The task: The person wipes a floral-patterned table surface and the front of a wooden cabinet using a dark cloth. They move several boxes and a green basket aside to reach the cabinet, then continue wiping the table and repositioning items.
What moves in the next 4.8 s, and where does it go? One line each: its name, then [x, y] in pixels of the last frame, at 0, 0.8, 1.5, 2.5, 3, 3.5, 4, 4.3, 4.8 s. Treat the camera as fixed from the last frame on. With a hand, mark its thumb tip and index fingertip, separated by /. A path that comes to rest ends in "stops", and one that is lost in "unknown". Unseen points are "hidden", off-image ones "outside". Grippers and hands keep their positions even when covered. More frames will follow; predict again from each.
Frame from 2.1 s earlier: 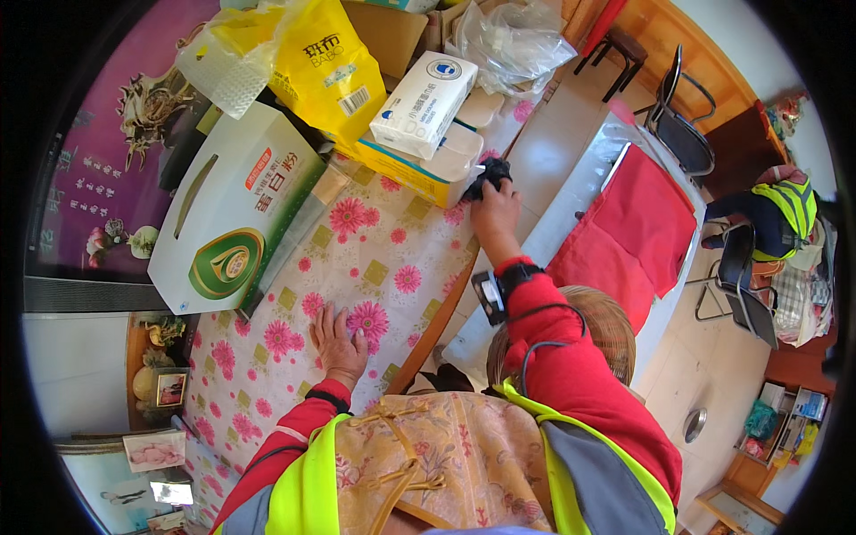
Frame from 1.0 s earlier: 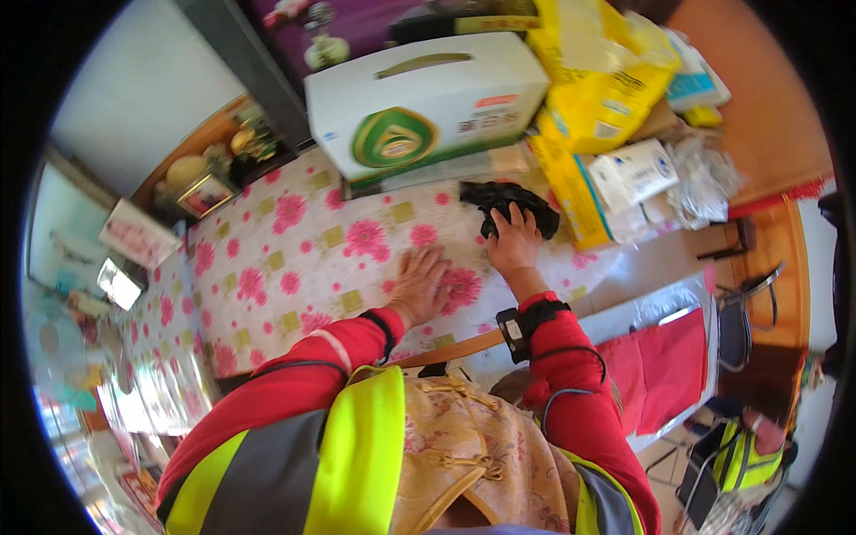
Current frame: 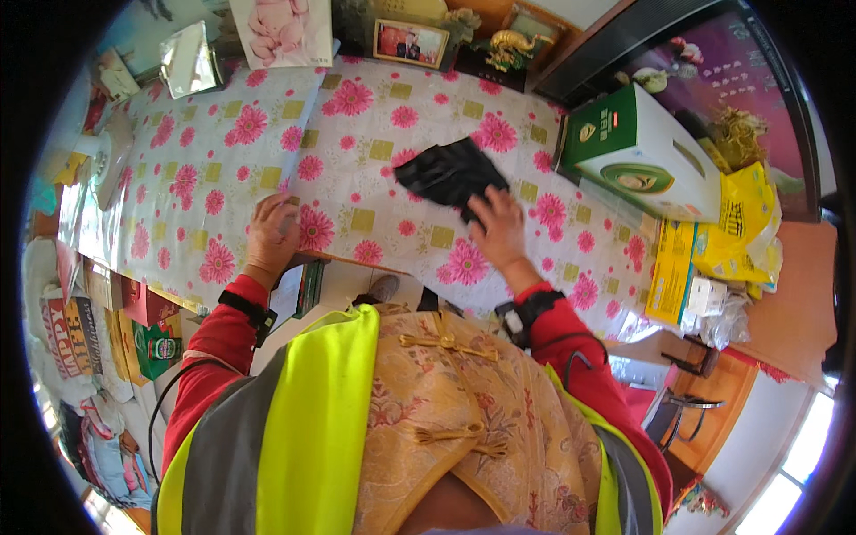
dark cleaning cloth: [452, 174] [466, 212] [461, 126] [448, 214] [441, 183] [434, 153] [452, 228] [497, 244] [421, 214]
left hand: [294, 224]/[295, 212] [451, 244]/[472, 195] [458, 153]/[471, 125] [405, 251]/[437, 223] [346, 207]/[349, 170] [436, 193]/[454, 160] [441, 257]/[460, 253] [455, 288]/[483, 278] [401, 247]/[415, 243]
right hand: [474, 225]/[470, 197] [487, 247]/[511, 223] [544, 272]/[561, 265] stops

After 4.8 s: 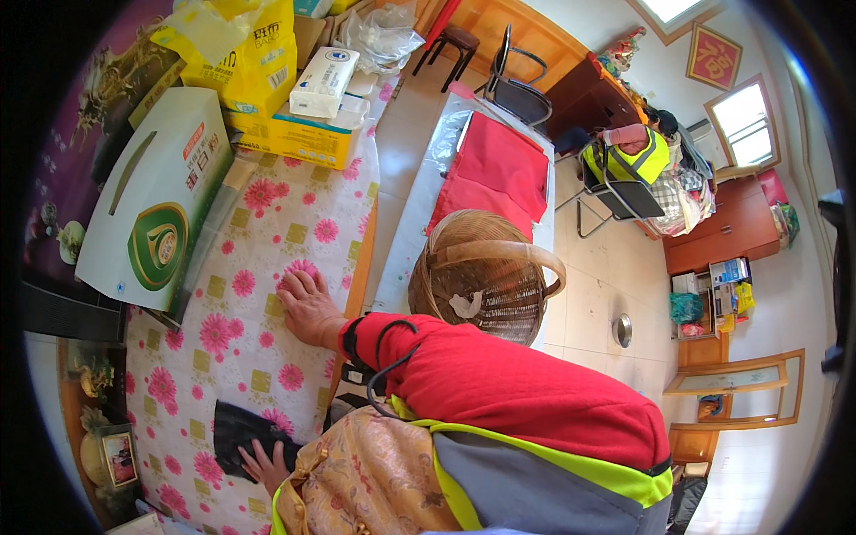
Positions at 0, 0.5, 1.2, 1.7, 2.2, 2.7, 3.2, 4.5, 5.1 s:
dark cleaning cloth: [249, 437] [256, 447] [269, 511] [265, 434] [345, 285] [328, 256] [362, 207] [369, 187] [368, 240]
left hand: [281, 455]/[275, 443] [287, 469]/[281, 460] [315, 524]/[300, 513] [265, 444]/[244, 409] [352, 309]/[333, 258] [293, 305]/[277, 282] [298, 311]/[281, 286] [294, 313]/[277, 289] [298, 297]/[280, 278]
right hand: [289, 317]/[281, 292] [291, 312]/[282, 288] [293, 308]/[284, 285] [305, 306]/[291, 298] [354, 260]/[322, 279] [338, 284]/[324, 260] [361, 234]/[359, 210] [358, 212]/[362, 195] [358, 261]/[364, 248]

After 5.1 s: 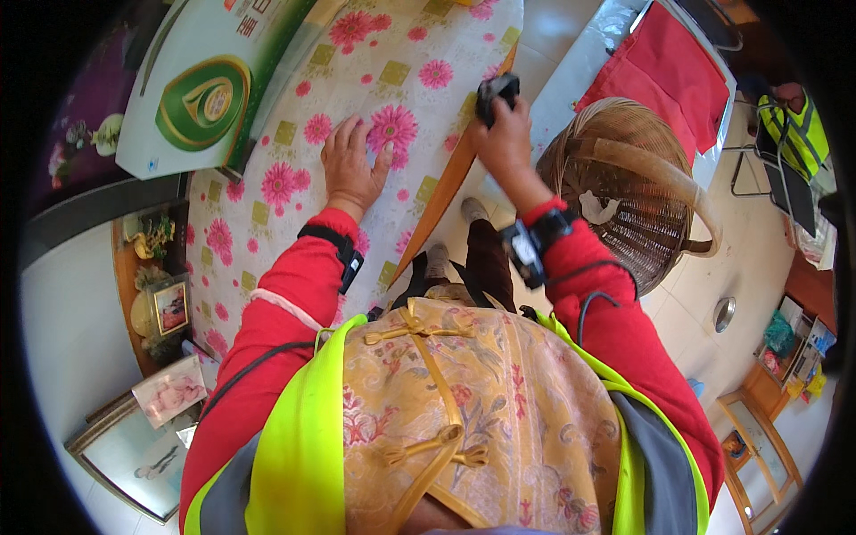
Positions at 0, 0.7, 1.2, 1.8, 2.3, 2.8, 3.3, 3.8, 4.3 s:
dark cleaning cloth: [496, 96] [443, 206] [443, 132] [404, 69] [346, 31] [296, 176] [239, 199] [283, 339] [214, 319]
left hand: [389, 148]/[370, 124] [321, 229]/[319, 214] [321, 255]/[308, 238] [331, 252]/[314, 238] [330, 255]/[314, 240] [336, 255]/[314, 237] [347, 251]/[323, 231] [332, 417]/[318, 417] [335, 426]/[321, 429]
right hand: [478, 118]/[489, 104] [428, 231]/[431, 212] [436, 164]/[432, 139] [388, 107]/[395, 82] [349, 61]/[348, 43] [326, 205]/[301, 195] [266, 221]/[251, 209] [316, 342]/[299, 352] [236, 329]/[221, 326]

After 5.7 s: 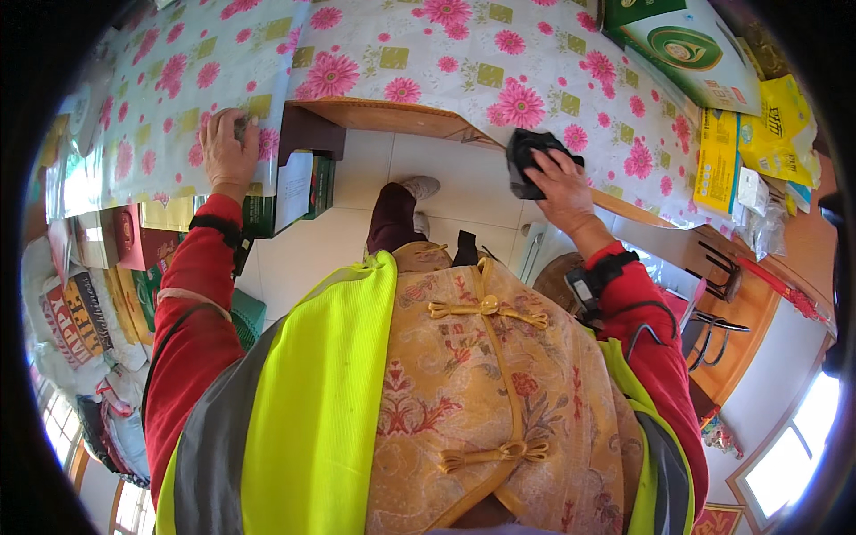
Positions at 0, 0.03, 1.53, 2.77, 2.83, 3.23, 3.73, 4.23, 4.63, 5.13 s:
dark cleaning cloth: [536, 159] [537, 160] [594, 177] [335, 219] [349, 218] [436, 233] [400, 164] [402, 119] [392, 113] [392, 115]
left hand: [250, 125]/[241, 113] [250, 125]/[241, 113] [252, 121]/[244, 110] [269, 112]/[266, 106] [261, 114]/[257, 107] [250, 112]/[248, 103] [414, 80]/[440, 57] [415, 73]/[437, 52] unknown
right hand: [530, 194]/[516, 164] [537, 197]/[524, 166] [577, 180]/[592, 170] [323, 215]/[331, 208] [348, 213]/[350, 211] [452, 221]/[441, 217] [428, 160]/[415, 151] [410, 113]/[405, 113] [401, 110]/[402, 112] [389, 110]/[408, 112]

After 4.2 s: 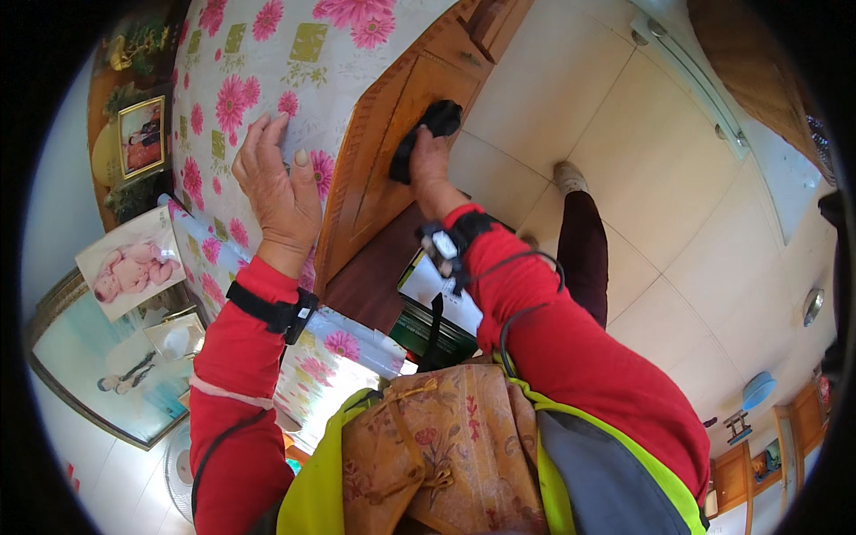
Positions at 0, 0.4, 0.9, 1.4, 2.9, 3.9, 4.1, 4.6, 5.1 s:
dark cleaning cloth: [425, 135] [414, 145] [402, 157] [425, 95] [370, 208] [384, 220] [400, 210] [428, 188] [462, 115]
right hand: [416, 126]/[420, 128] [411, 135]/[419, 130] [390, 161]/[405, 135] [403, 103]/[416, 79] [340, 236]/[347, 205] [389, 196]/[379, 200] [406, 184]/[396, 187] [433, 165]/[426, 167] [464, 103]/[463, 107]

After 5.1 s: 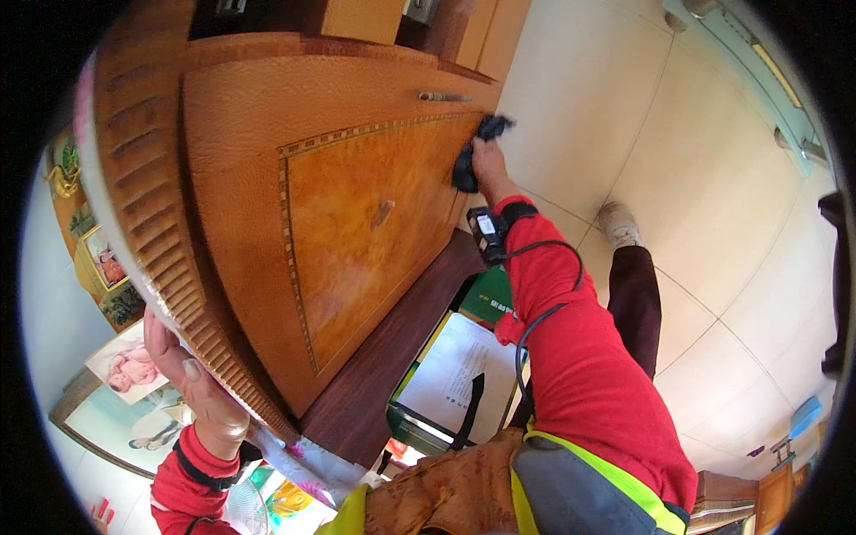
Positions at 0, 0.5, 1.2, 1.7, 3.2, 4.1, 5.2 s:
dark cleaning cloth: [475, 151] [466, 197] [375, 147] [429, 157] [492, 52] [489, 71] [484, 106]
left hand: [182, 362]/[170, 300] [192, 373]/[158, 318] [197, 362]/[168, 299] [198, 362]/[169, 300] [223, 364]/[186, 308] [216, 365]/[175, 308] [205, 372]/[171, 308]
right hand: [474, 137]/[475, 140] [473, 172]/[465, 174] [348, 206]/[342, 150] [416, 189]/[428, 145] [489, 39]/[481, 18] [492, 42]/[495, 50] [479, 88]/[479, 80]

